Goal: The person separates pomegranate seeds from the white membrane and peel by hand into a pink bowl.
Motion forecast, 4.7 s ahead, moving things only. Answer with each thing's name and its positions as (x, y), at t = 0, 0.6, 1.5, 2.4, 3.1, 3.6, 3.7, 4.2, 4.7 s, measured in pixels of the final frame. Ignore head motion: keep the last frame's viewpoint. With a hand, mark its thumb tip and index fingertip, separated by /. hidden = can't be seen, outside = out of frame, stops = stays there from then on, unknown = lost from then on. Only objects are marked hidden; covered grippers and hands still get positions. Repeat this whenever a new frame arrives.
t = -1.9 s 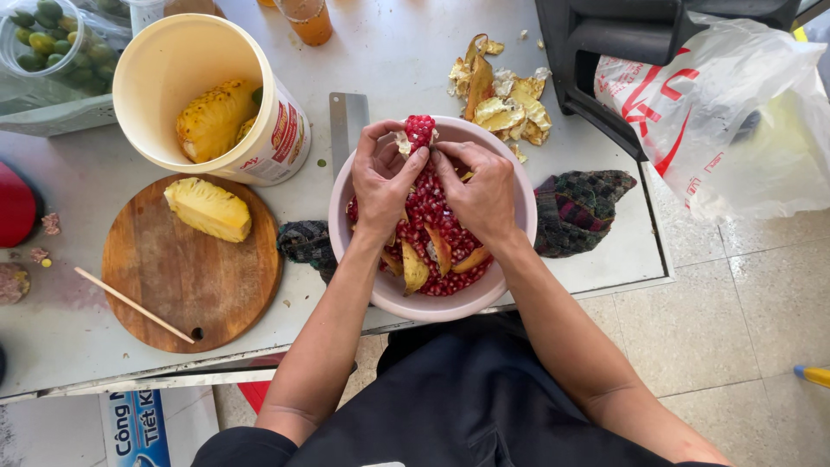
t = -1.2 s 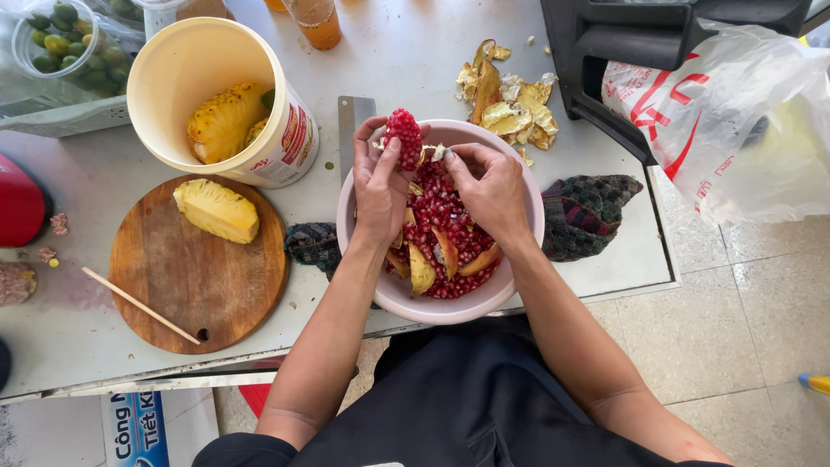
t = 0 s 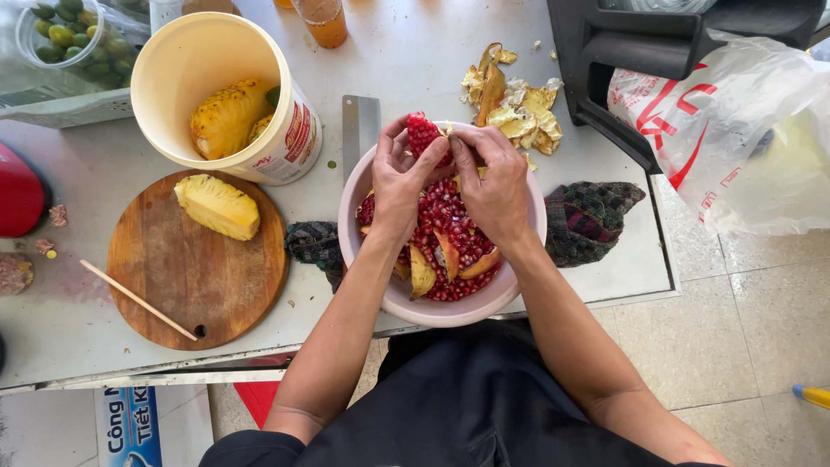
pomegranate chunk with red seeds: (424, 135) (429, 143) (424, 170) (428, 153) (427, 158) (429, 160) (428, 160) (427, 161) (415, 170)
left hand: (433, 142)/(414, 116) (438, 160)/(427, 118) (425, 180)/(425, 154) (435, 173)/(418, 129) (431, 179)/(419, 133) (432, 179)/(421, 136) (432, 179)/(420, 135) (428, 182)/(418, 138) (409, 167)/(410, 154)
right hand: (453, 144)/(451, 130) (462, 141)/(461, 132) (445, 157)/(438, 143) (436, 163)/(436, 143) (433, 162)/(437, 145) (432, 162)/(437, 144) (433, 161)/(437, 145) (433, 162)/(434, 147) (438, 169)/(435, 157)

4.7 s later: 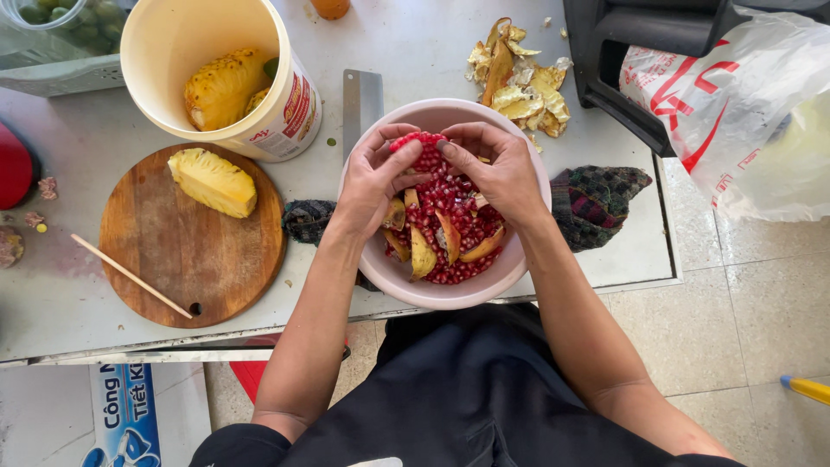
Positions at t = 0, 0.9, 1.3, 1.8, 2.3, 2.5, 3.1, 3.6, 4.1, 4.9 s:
pomegranate chunk with red seeds: (420, 148) (422, 139) (424, 137) (432, 140) (419, 139) (405, 154) (409, 164) (407, 163) (405, 159) (396, 154)
left hand: (414, 145)/(415, 131) (435, 158)/(429, 111) (433, 153)/(419, 118) (438, 160)/(432, 116) (423, 155)/(425, 120) (439, 153)/(432, 130) (442, 153)/(440, 142) (440, 156)/(441, 143) (442, 150)/(440, 139) (430, 143)/(429, 134)
right hand: (445, 148)/(441, 135) (450, 147)/(445, 143) (463, 135)/(447, 143) (455, 139)/(448, 141) (464, 133)/(453, 142) (466, 139)/(453, 137) (452, 145)/(447, 140) (450, 145)/(444, 145) (452, 141)/(442, 145) (468, 131)/(458, 136)

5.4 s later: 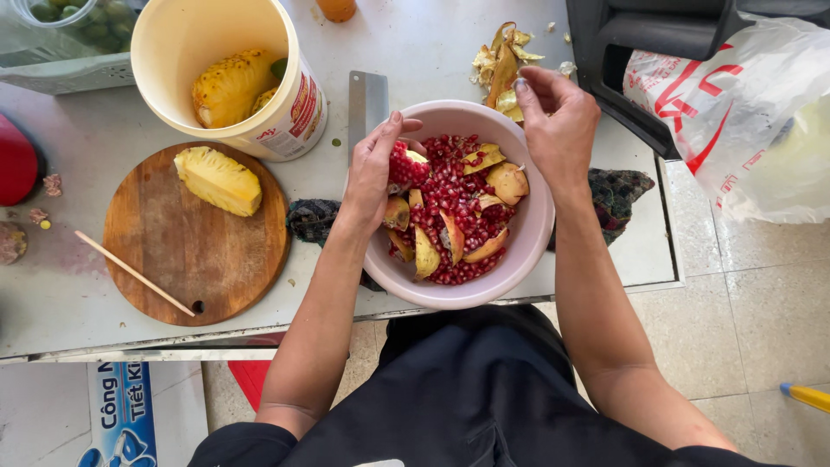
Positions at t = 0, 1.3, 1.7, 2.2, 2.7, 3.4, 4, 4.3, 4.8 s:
pomegranate chunk with red seeds: (407, 163) (430, 144) (434, 144) (423, 142) (436, 145) (432, 143) (424, 153) (418, 158) (418, 148)
left hand: (395, 116)/(421, 126) (440, 160)/(432, 113) (442, 161)/(434, 108) (421, 150)/(421, 109) (442, 162)/(439, 119) (435, 161)/(432, 119) (440, 169)/(429, 137) (434, 173)/(430, 140) (424, 161)/(418, 130)
right hand: (519, 84)/(525, 66) (448, 134)/(441, 141) (461, 128)/(450, 140) (456, 133)/(456, 135) (451, 129)/(445, 138) (456, 134)/(447, 136) (448, 134)/(444, 131) (445, 143)/(441, 136) (450, 139)/(442, 133)

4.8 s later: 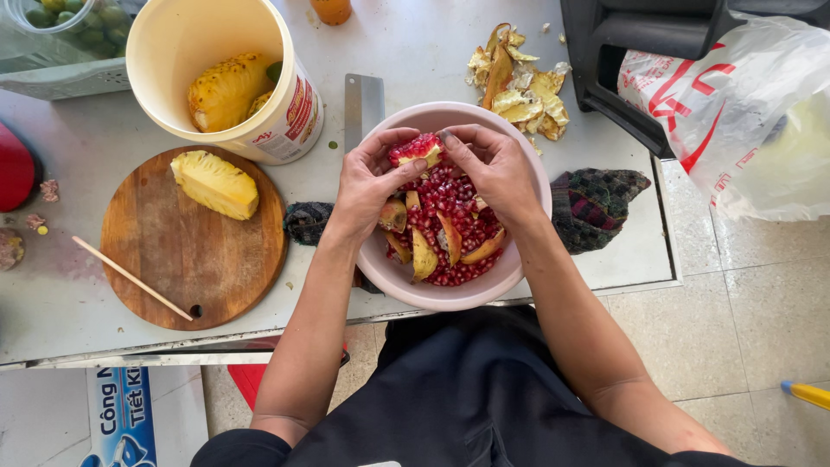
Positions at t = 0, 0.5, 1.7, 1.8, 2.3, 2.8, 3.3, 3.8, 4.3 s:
left hand: (424, 164)/(417, 133) (424, 158)/(414, 116) (423, 168)/(417, 133) (422, 167)/(413, 129) (431, 179)/(422, 135) (429, 184)/(426, 142) (425, 175)/(414, 133) (437, 179)/(426, 136) (422, 166)/(428, 133)

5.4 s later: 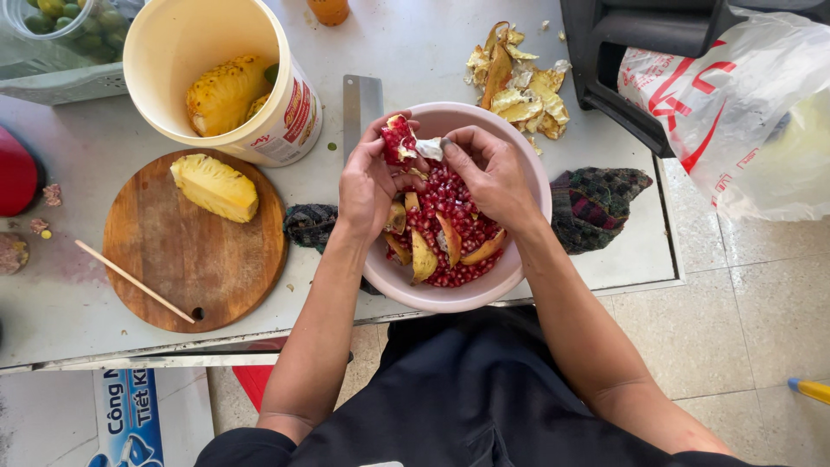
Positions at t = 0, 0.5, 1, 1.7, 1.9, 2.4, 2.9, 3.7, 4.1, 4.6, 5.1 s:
pomegranate chunk with red seeds: (401, 140) (406, 147) (416, 139) (430, 147) (434, 148) (435, 150) (433, 147) (416, 148) (431, 138) (426, 142) (416, 137)
left hand: (376, 142)/(405, 117) (391, 131)/(413, 112) (409, 137)/(412, 117) (411, 139)/(428, 123) (416, 140)/(434, 125) (420, 141)/(438, 124) (419, 140)/(433, 114) (415, 143)/(421, 110) (420, 140)/(427, 105) (419, 140)/(425, 104) (406, 129)/(410, 94)
right hand: (449, 147)/(443, 146) (500, 100)/(502, 84) (436, 145)/(435, 130) (444, 136)/(438, 133) (449, 132)/(439, 137) (446, 131)/(440, 136) (454, 128)/(441, 138) (442, 155)/(430, 135) (431, 146)/(431, 135) (446, 138)/(434, 132) (437, 153)/(432, 131)

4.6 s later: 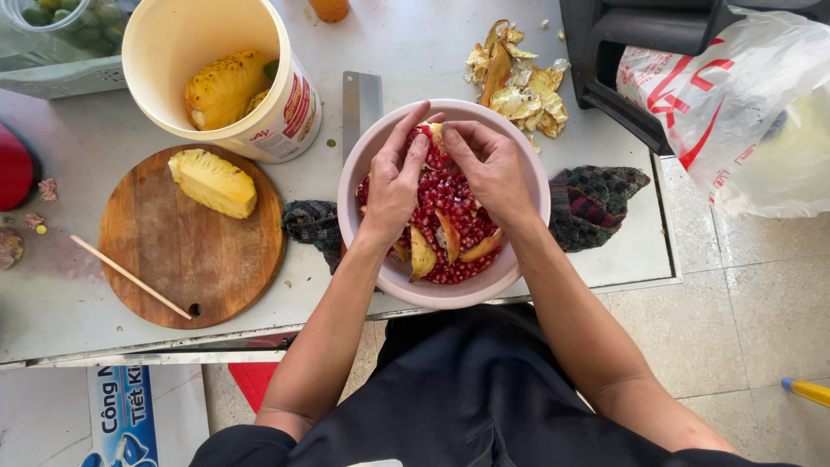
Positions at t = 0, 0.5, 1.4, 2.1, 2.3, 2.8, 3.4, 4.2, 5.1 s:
pomegranate chunk with red seeds: (429, 140) (420, 135) (422, 155) (432, 141) (435, 145) (422, 138) (425, 136) (419, 141) (423, 132)
left hand: (423, 138)/(428, 102) (409, 127)/(414, 92) (410, 138)/(430, 130) (446, 158)/(431, 123) (454, 163)/(437, 126) (426, 148)/(415, 118) (422, 147)/(412, 123) (432, 154)/(423, 128) (436, 153)/(424, 110)
right hand: (449, 136)/(438, 130) (440, 151)/(435, 129) (453, 143)/(439, 131) (452, 130)/(450, 122) (451, 130)/(448, 126) (451, 138)/(444, 120) (437, 145)/(440, 119) (445, 140)/(444, 130) (445, 141)/(444, 129)

